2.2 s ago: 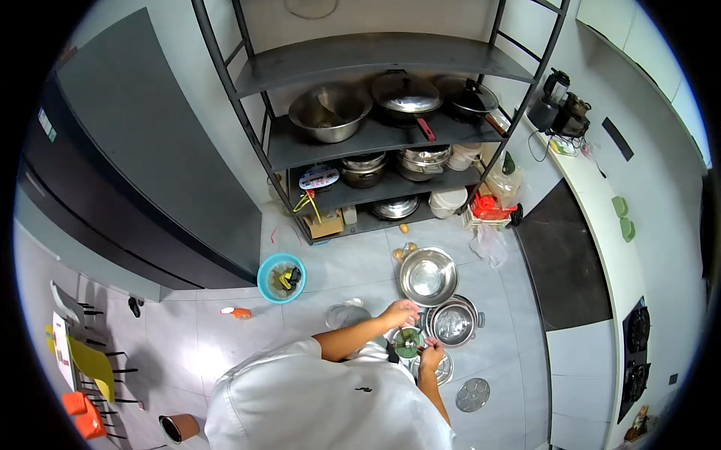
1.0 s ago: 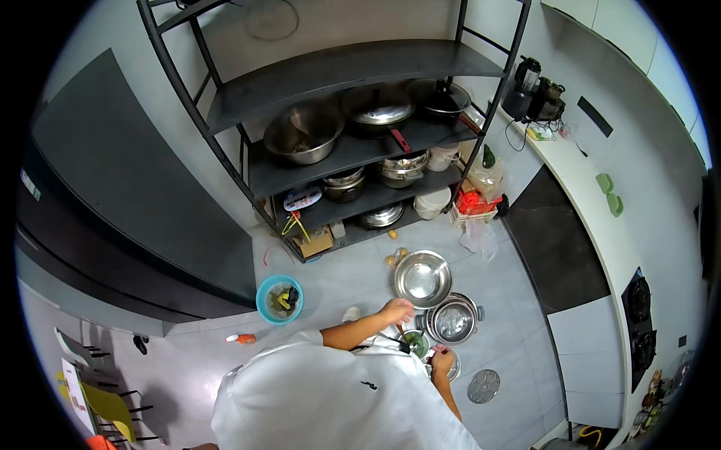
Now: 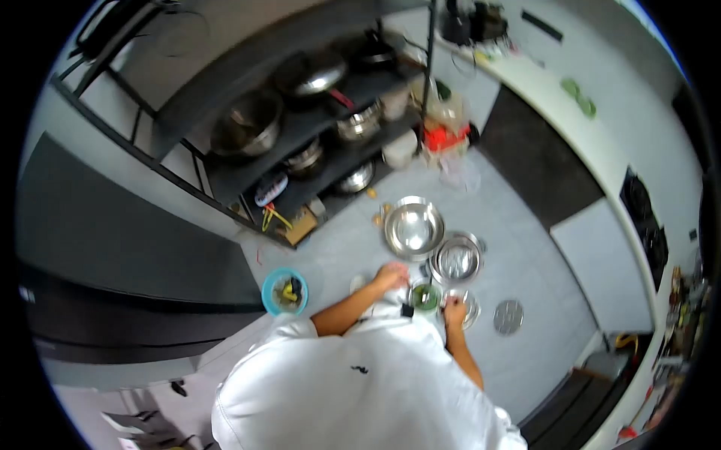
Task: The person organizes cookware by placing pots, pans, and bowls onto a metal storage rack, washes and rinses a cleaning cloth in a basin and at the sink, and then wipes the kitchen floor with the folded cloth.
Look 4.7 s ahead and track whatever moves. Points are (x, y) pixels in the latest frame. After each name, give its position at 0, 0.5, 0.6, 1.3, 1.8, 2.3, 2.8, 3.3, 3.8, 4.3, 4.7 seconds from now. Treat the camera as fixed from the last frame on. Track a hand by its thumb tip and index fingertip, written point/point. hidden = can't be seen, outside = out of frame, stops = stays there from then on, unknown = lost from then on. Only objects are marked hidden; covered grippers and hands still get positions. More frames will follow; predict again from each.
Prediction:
left hand: (405, 270)/(406, 268) (398, 302)/(399, 300) (393, 298)/(393, 298) (374, 254)/(376, 254) (381, 248)/(382, 250) (388, 248)/(390, 248) (378, 247)/(380, 248) (369, 235)/(371, 236) (371, 241)/(372, 242) stops
right hand: (447, 296)/(447, 300) (433, 341)/(433, 333) (426, 344)/(425, 339) (411, 331)/(412, 328) (414, 325)/(417, 323) (424, 319)/(427, 317) (423, 312)/(424, 311) stops

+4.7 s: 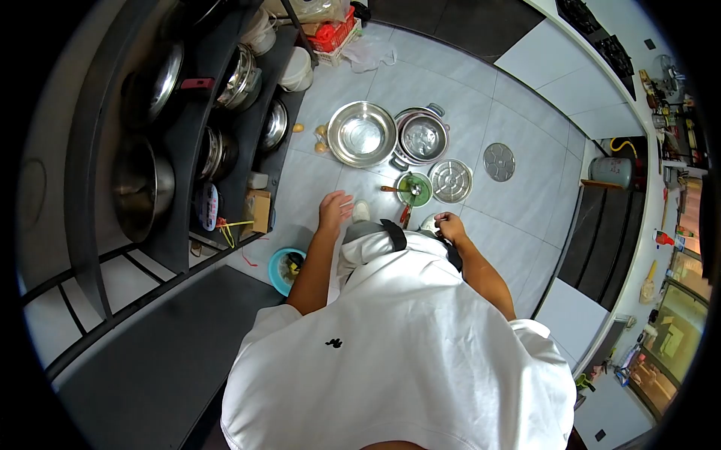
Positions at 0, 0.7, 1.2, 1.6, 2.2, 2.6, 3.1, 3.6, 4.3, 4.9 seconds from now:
large stainless steel basin: (362, 134) (362, 134) (362, 134) (362, 134) (362, 134) (362, 134) (364, 133) (356, 126) (346, 223) (308, 263)
left hand: (341, 194)/(343, 192) (341, 202)/(343, 200) (329, 211)/(331, 208) (333, 204)/(336, 202) (337, 210)/(337, 208) (343, 208)/(343, 208) (358, 153)/(356, 159) (345, 156)/(346, 158) (357, 276)/(358, 277) (338, 306)/(333, 303)
right hand: (436, 223)/(435, 219) (433, 224)/(432, 220) (418, 229)/(417, 226) (423, 230)/(421, 226) (418, 231)/(415, 230) (411, 233)/(413, 230) (423, 242)/(425, 238) (424, 244)/(428, 240) (400, 226)/(398, 221) (372, 262)/(373, 257)

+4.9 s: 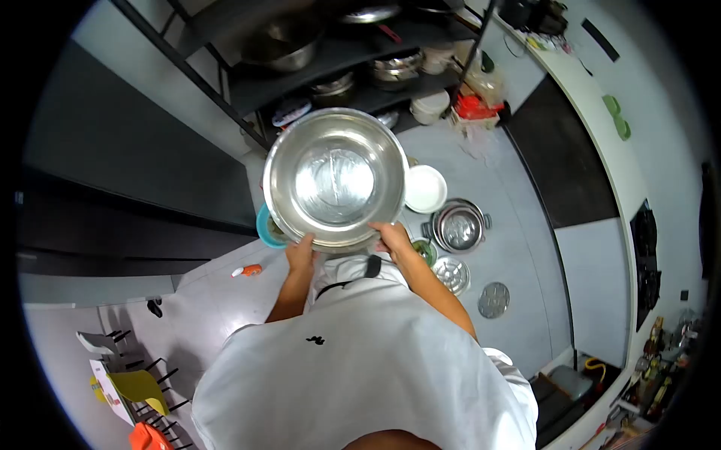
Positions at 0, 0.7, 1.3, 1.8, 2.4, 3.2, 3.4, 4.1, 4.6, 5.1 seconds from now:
large stainless steel basin: (336, 179) (370, 115) (377, 122) (391, 118) (464, 145) (494, 99) (497, 105) (496, 128) (468, 195) (429, 235)
divided steel hot pot: (282, 45) (282, 45) (283, 47) (293, 78) outside outside outside stops
left hand: (312, 233)/(310, 231) (266, 73)/(256, 85) (279, 66)/(284, 66) (275, 116)/(280, 115) outside outside outside outside (423, 164)/(429, 155) (399, 191)/(391, 184)
right hand: (372, 223)/(373, 226) (380, 168)/(379, 171) (379, 172)/(380, 175) (391, 166)/(390, 170) (444, 196)/(443, 199) (475, 139)/(474, 142) (478, 141)/(478, 145) (471, 164)/(467, 167) (439, 234)/(438, 239) (398, 258)/(398, 262)

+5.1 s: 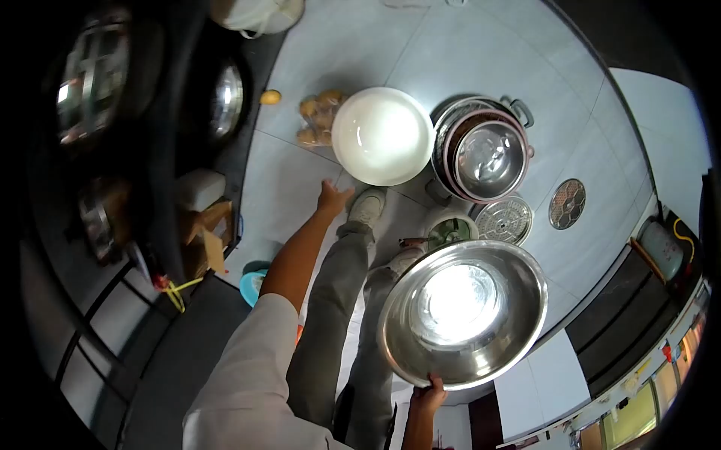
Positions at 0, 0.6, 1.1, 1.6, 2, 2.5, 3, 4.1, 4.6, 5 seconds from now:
large stainless steel basin: (463, 314) (429, 298) (471, 395) outside outside outside outside hidden (68, 381) hidden
white and blue basin: (383, 136) (378, 143) (268, 305) outside outside (77, 385) (80, 365) hidden (81, 363) (81, 363)
left hand: (352, 189)/(330, 179) (355, 172)/(352, 177) (263, 349)/(266, 342) outside outside (105, 407)/(104, 393) (106, 383)/(108, 371) outside (108, 433)/(109, 428) outside/(127, 424)
right hand: (432, 375)/(434, 369) (403, 365)/(408, 363) (450, 428)/(450, 426) outside outside outside outside unknown

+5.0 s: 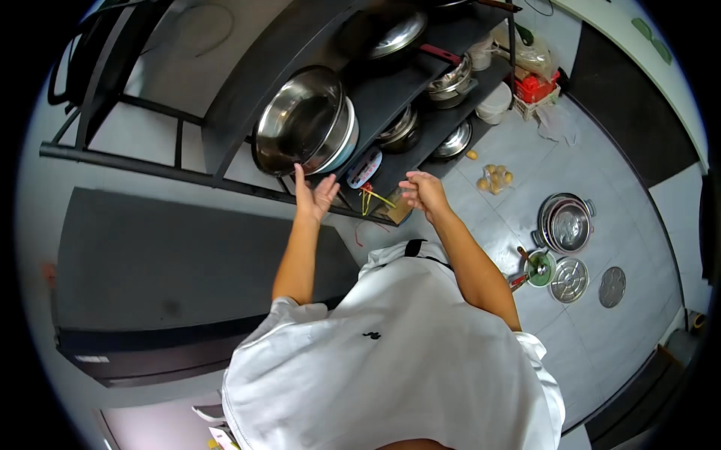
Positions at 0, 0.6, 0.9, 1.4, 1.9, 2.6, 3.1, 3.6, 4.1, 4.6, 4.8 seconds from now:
hexagon-patterned steamer plate: (612, 287) (612, 287) (612, 287) (612, 287) (612, 287) (612, 287) (600, 294) (602, 303) (571, 284) stops
left hand: (297, 164)/(309, 180) (320, 148)/(330, 142) (408, 177)/(407, 168) (520, 256)/(521, 246) (570, 298)/(573, 293) (600, 296)/(609, 285) (601, 290)/(608, 276) (603, 289)/(604, 288) (559, 275)/(558, 271) (556, 283)/(550, 280) (547, 289)/(544, 287)
right hand: (413, 177)/(407, 175) (450, 189)/(446, 188) (484, 228)/(480, 227) (554, 318)/(552, 315) (587, 325)/(587, 324) (594, 311)/(594, 310) (591, 314)/(590, 313) (589, 317)/(589, 317) (575, 312)/(574, 312) (566, 307)/(566, 307) (560, 309)/(559, 309)

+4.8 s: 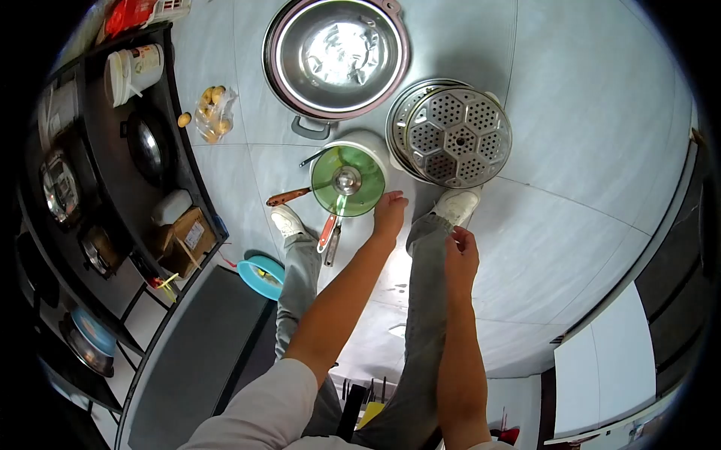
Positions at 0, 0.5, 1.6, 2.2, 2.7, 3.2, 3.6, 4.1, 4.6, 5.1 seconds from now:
steamer pot with nested pink colander and steel bowl: (336, 55) (336, 55) (271, 61) (90, 307) (61, 373) hidden hidden hidden hidden hidden
left hand: (404, 199)/(401, 192) (256, 148)/(242, 140) (247, 138)/(242, 140) (140, 353)/(139, 360) (110, 419)/(101, 402) unknown
right hand: (450, 238)/(455, 228) (415, 244)/(423, 235) (382, 236)/(387, 224) (127, 383)/(120, 370) unknown

